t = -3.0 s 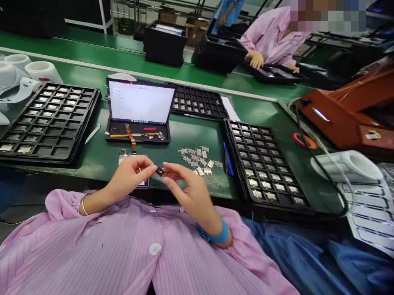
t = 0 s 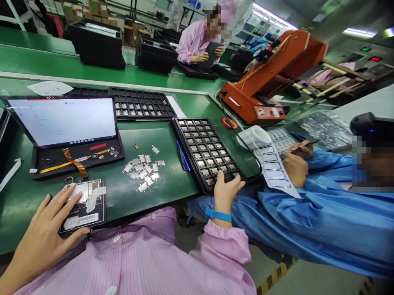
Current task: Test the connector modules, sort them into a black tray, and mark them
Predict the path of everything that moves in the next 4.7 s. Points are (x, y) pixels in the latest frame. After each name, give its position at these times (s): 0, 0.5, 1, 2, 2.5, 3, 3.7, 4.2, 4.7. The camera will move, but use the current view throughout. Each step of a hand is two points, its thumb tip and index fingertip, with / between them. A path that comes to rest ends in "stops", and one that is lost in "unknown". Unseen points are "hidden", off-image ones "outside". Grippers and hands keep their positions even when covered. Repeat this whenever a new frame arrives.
right hand: (220, 168)/(238, 172) (215, 171)/(237, 174) (213, 168)/(235, 171) (186, 169)/(213, 158) (140, 177)/(158, 157) (141, 175)/(156, 155) (142, 175)/(156, 156) (138, 174)/(155, 155) (137, 174)/(154, 156)

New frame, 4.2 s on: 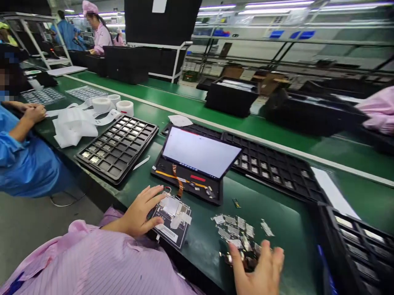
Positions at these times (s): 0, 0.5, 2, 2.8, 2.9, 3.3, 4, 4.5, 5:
left hand: (161, 220)/(165, 194) (125, 171)/(118, 160) (166, 172)/(165, 163) (164, 194)/(157, 200) (158, 235)/(148, 243) (159, 258)/(159, 247) (161, 246)/(153, 253) (162, 248)/(154, 251) (145, 258)/(151, 242)
right hand: (231, 243)/(263, 239) (231, 242)/(262, 239) (165, 239)/(163, 221) (164, 233)/(162, 216) (165, 233)/(162, 215) (166, 233)/(163, 216) (172, 230)/(163, 216) (172, 235)/(155, 226) (178, 237)/(158, 221)

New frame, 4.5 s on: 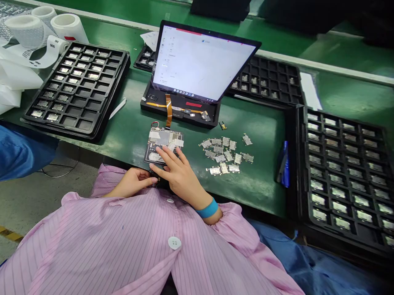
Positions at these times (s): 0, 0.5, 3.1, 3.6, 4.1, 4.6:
black compartment tray of modules: (75, 88) (75, 88) hidden hidden (146, 160) (172, 156)
silver connector module: (93, 76) (93, 76) hidden hidden (175, 152) (183, 163)
silver connector module: (102, 55) (102, 55) hidden hidden (228, 151) (226, 173)
silver connector module: (96, 69) (96, 69) hidden hidden (196, 152) (200, 167)
silver connector module: (99, 61) (99, 61) hidden hidden (214, 151) (215, 170)
left hand: (159, 180)/(153, 184) (145, 192)/(148, 179) unknown
right hand: (166, 168)/(149, 166) (172, 168)/(151, 161) (196, 166)/(209, 141) (211, 169)/(223, 143) (327, 176)/(255, 146) (246, 179)/(246, 162)

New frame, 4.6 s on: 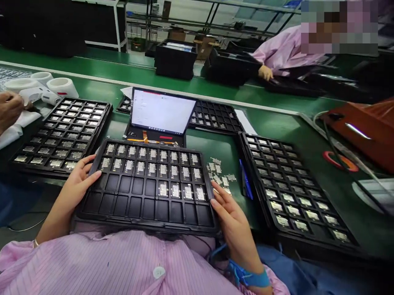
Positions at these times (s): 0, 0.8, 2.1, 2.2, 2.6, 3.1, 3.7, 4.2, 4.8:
black compartment tray of modules: (150, 184) (152, 171) stops
silver connector module: (163, 189) (159, 181) (159, 182) (160, 182) (177, 194) (174, 195) (175, 200) stops
silver connector module: (200, 193) (191, 186) (194, 187) (194, 188) (186, 199) (183, 200) (187, 204) stops
silver connector module: (175, 191) (169, 183) stops
silver connector module: (188, 192) (181, 184) stops
left hand: (103, 169)/(98, 156) (117, 169)/(113, 150) (160, 188)/(159, 183) (159, 187)/(159, 184) (181, 193)/(175, 188) (181, 197)/(171, 189) (174, 196)/(173, 191) stops
right hand: (212, 197)/(211, 181) (203, 193)/(199, 180) (196, 192)/(191, 185) (197, 191)/(195, 179) (188, 195)/(190, 172) (189, 198)/(191, 206) (191, 202)/(196, 211) stops

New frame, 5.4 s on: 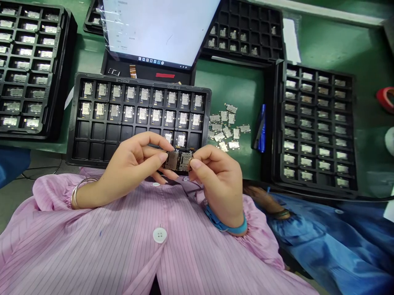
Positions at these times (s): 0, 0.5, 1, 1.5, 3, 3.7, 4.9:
silver connector module: (172, 160) (171, 160) (171, 161) (170, 159) (154, 156) hidden hidden
silver connector module: (185, 161) (185, 161) (184, 162) (184, 161) (173, 159) (165, 160) hidden
silver connector module: (169, 138) (169, 138) (169, 138) (169, 138) (169, 138) (168, 139) (175, 162)
silver connector module: (182, 141) (182, 141) (182, 141) (182, 141) (182, 141) (182, 142) (184, 169)
left hand: (172, 153)/(170, 150) (169, 152)/(170, 150) (168, 153)/(169, 151) (172, 154)/(169, 151) (155, 153)/(154, 151) (170, 145)/(168, 138) (179, 172)/(184, 169)
right hand: (190, 158)/(195, 169) (189, 159)/(194, 170) (190, 160)/(194, 171) (188, 158)/(192, 168) (177, 158)/(181, 167) (186, 144)/(184, 142) (191, 163)/(195, 173)

